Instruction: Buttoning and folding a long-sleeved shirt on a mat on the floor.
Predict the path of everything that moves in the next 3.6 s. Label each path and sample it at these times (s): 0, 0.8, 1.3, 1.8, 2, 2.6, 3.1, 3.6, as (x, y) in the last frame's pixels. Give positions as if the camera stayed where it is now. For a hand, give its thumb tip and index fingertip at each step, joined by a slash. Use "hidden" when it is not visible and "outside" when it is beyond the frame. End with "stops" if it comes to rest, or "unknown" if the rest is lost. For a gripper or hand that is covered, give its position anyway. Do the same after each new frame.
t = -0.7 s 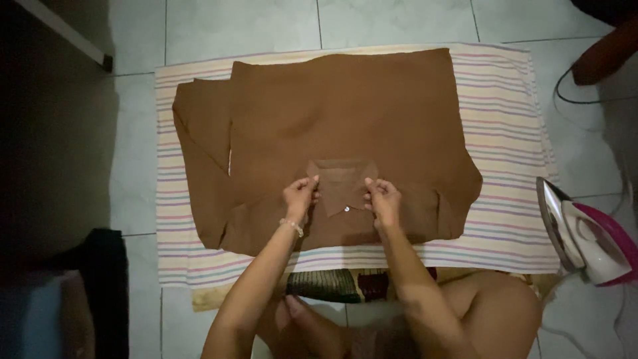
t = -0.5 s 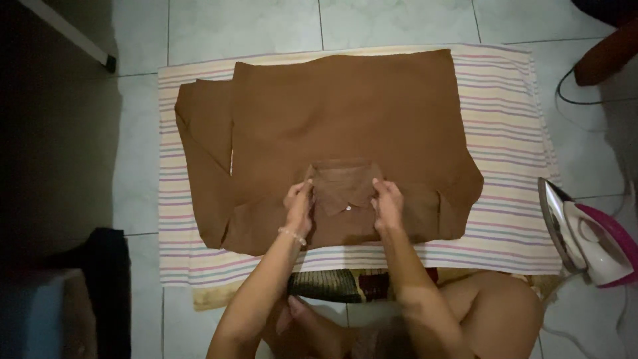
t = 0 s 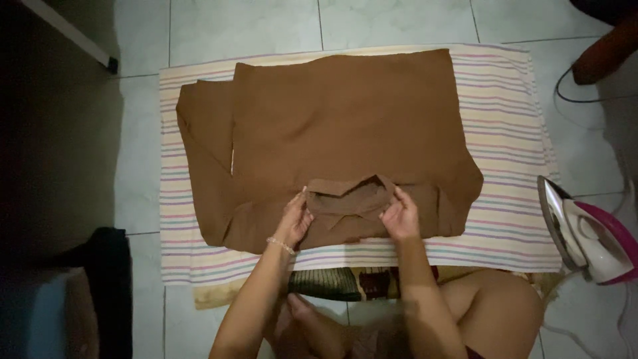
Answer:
left hand: (303, 193)/(310, 191) (308, 197)/(306, 200) (307, 193)/(307, 197) (324, 208)/(314, 197) (318, 209)/(311, 196) (307, 186)/(301, 181) (325, 186)/(314, 178) (312, 160)/(303, 163)
right hand: (399, 188)/(384, 181) (398, 190)/(400, 191) (396, 188)/(391, 189) (369, 205)/(378, 191) (371, 200)/(380, 188) (392, 191)/(393, 190) (372, 182)/(369, 172) (382, 167)/(372, 159)

